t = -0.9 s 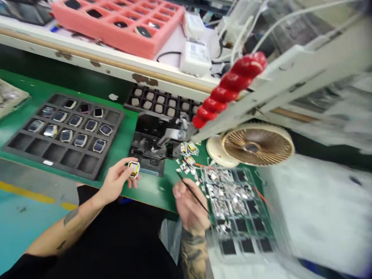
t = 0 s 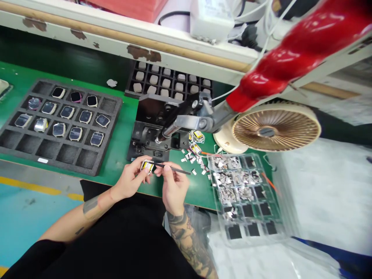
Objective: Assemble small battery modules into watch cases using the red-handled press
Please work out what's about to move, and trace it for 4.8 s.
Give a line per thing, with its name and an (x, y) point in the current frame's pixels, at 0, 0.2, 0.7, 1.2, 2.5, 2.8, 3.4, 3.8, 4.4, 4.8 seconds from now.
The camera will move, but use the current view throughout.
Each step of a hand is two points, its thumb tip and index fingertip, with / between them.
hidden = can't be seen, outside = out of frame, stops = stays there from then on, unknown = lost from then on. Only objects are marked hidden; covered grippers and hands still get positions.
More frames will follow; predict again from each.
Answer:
black tweezers: (173, 169) (172, 176) (181, 180) (173, 178) (170, 173) (184, 180) outside (255, 198) (176, 167) (176, 167)
left hand: (150, 169)/(152, 160) (150, 169)/(152, 159) (151, 169)/(153, 160) (150, 170)/(152, 159) (148, 170)/(151, 159) (148, 167)/(149, 156) (147, 167)/(148, 159) (149, 169)/(148, 157) (149, 171)/(150, 164) (148, 171)/(146, 166)
right hand: (166, 167)/(163, 165) (165, 173)/(162, 170) (172, 177)/(170, 177) (162, 173)/(161, 169) (161, 173)/(159, 170) (174, 178)/(174, 173) outside/(352, 244) (212, 192)/(212, 183) (230, 166)/(228, 160) (234, 163)/(229, 160)

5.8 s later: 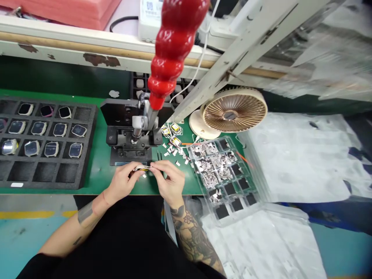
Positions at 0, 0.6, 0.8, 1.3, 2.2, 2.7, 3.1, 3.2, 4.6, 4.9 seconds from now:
silver smartwatch case: (142, 168) (135, 169) (133, 169) (129, 168) (171, 200) (166, 189) (141, 178) (139, 179) hidden hidden
white watch back cover: hidden hidden hidden hidden outside (257, 251) (146, 179) (140, 177) hidden hidden
left hand: (142, 170)/(143, 170) (137, 171)/(138, 168) (135, 170)/(134, 166) (135, 170)/(136, 168) (176, 206)/(171, 191) (170, 195)/(165, 177) (146, 186)/(141, 171) (144, 185)/(139, 171) (132, 156)/(135, 152) (128, 157)/(134, 153)
right hand: (153, 167)/(150, 166) (153, 165)/(153, 162) (149, 166)/(149, 164) (137, 178)/(133, 170) outside/(256, 276) (248, 250)/(251, 243) (150, 185)/(147, 177) (145, 183)/(141, 175) (158, 151)/(154, 141) (161, 164)/(157, 160)

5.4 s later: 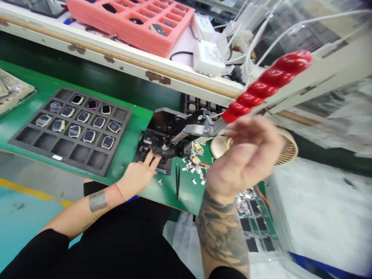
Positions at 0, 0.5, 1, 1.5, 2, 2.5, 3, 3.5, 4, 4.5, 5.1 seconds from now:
silver smartwatch case: (108, 143) (110, 142) (112, 144) (152, 171) (152, 172) (152, 172) (150, 172) (151, 170) (148, 170) (155, 176) (153, 177)
black tweezers: (178, 181) (178, 181) (178, 180) (195, 195) (172, 181) (173, 183) (168, 182) (189, 186) (216, 165) (182, 179) (180, 179)
red press lever handle: (267, 85) (188, 155) (187, 164) stops
left hand: (154, 173)/(158, 161) (111, 145)/(107, 140) (116, 150)/(114, 138) (156, 172)/(155, 165) (155, 174)/(155, 167) (155, 174)/(155, 165) (153, 174)/(153, 163) (151, 171)/(152, 164) (150, 172)/(150, 164) (154, 176)/(154, 173) (155, 179)/(154, 173)
right hand: (242, 147)/(249, 117) (162, 183)/(154, 172) (180, 180)/(179, 170) (179, 185)/(177, 180) (164, 178)/(163, 174) (164, 179)/(162, 176) (164, 180)/(161, 179) (185, 183)/(180, 183) (213, 161)/(211, 155) (177, 186)/(179, 177) (216, 198)/(214, 194)

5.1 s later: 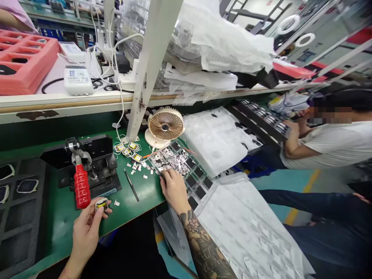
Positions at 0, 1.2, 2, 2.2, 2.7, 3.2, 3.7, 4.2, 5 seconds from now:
left hand: (102, 206)/(103, 199) (105, 210)/(104, 199) (105, 209)/(104, 198) (107, 209)/(106, 198) (104, 206)/(106, 198) (95, 202)/(96, 197) (109, 209)/(110, 205) (104, 208)/(106, 213) (106, 205)/(102, 194)
right hand: (162, 177)/(160, 175) (134, 131)/(135, 132) (158, 177)/(158, 169) (163, 180)/(160, 172) (165, 167)/(164, 160) (117, 203)/(112, 203) (122, 191)/(119, 188) (104, 216)/(96, 203) (176, 189)/(171, 182)

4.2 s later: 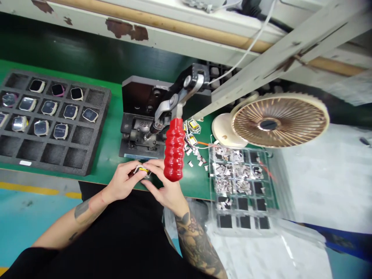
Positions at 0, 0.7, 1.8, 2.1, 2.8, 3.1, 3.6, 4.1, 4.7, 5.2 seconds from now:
silver smartwatch case: (141, 170) (143, 168) hidden hidden (156, 171) (158, 173) (157, 189) (130, 168) (136, 163) (129, 162)
white watch back cover: hidden hidden hidden hidden (236, 251) outside (164, 178) (132, 166) (136, 162) (129, 160)
left hand: (146, 172)/(144, 176) (149, 171)/(147, 158) unknown
right hand: (144, 179)/(143, 165) (234, 204)/(231, 192) (222, 278)/(228, 273) (229, 275)/(228, 262) (232, 248)/(235, 244) (265, 273)/(262, 266) (169, 178)/(163, 170) (137, 172)/(130, 164) (142, 164)/(140, 161) (152, 163)/(160, 149)

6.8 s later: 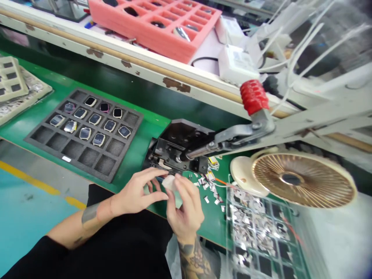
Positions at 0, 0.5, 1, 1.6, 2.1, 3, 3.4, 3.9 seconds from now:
silver smartwatch case: (169, 184) (105, 164) stops
silver smartwatch case: (124, 132) (124, 132) (127, 130) (153, 180) (160, 184) (160, 186) (159, 184) (158, 181)
black tweezers: (188, 187) (188, 187) (188, 187) (212, 212) (185, 206) (183, 203) (183, 209) (219, 211)
red press lever handle: (254, 97) (253, 95) (207, 174) (208, 181) stops
white watch back cover: (169, 182) (105, 163) stops
thin white adhesive liner ring: hidden hidden hidden hidden hidden hidden (157, 192) (180, 203)
left hand: (168, 193)/(169, 174) (106, 164)/(105, 156) (122, 135)/(129, 132) (154, 179)/(157, 170) (164, 186)/(163, 181) (165, 189)/(165, 180) (162, 187)/(162, 174) (161, 182)/(160, 174)
right hand: (168, 190)/(170, 180) (360, 93)/(267, 67) (199, 181)/(223, 176) (212, 217)/(209, 196) (175, 200)/(175, 193) (173, 196)/(171, 191) (175, 203)/(172, 198) (222, 211)/(214, 208)

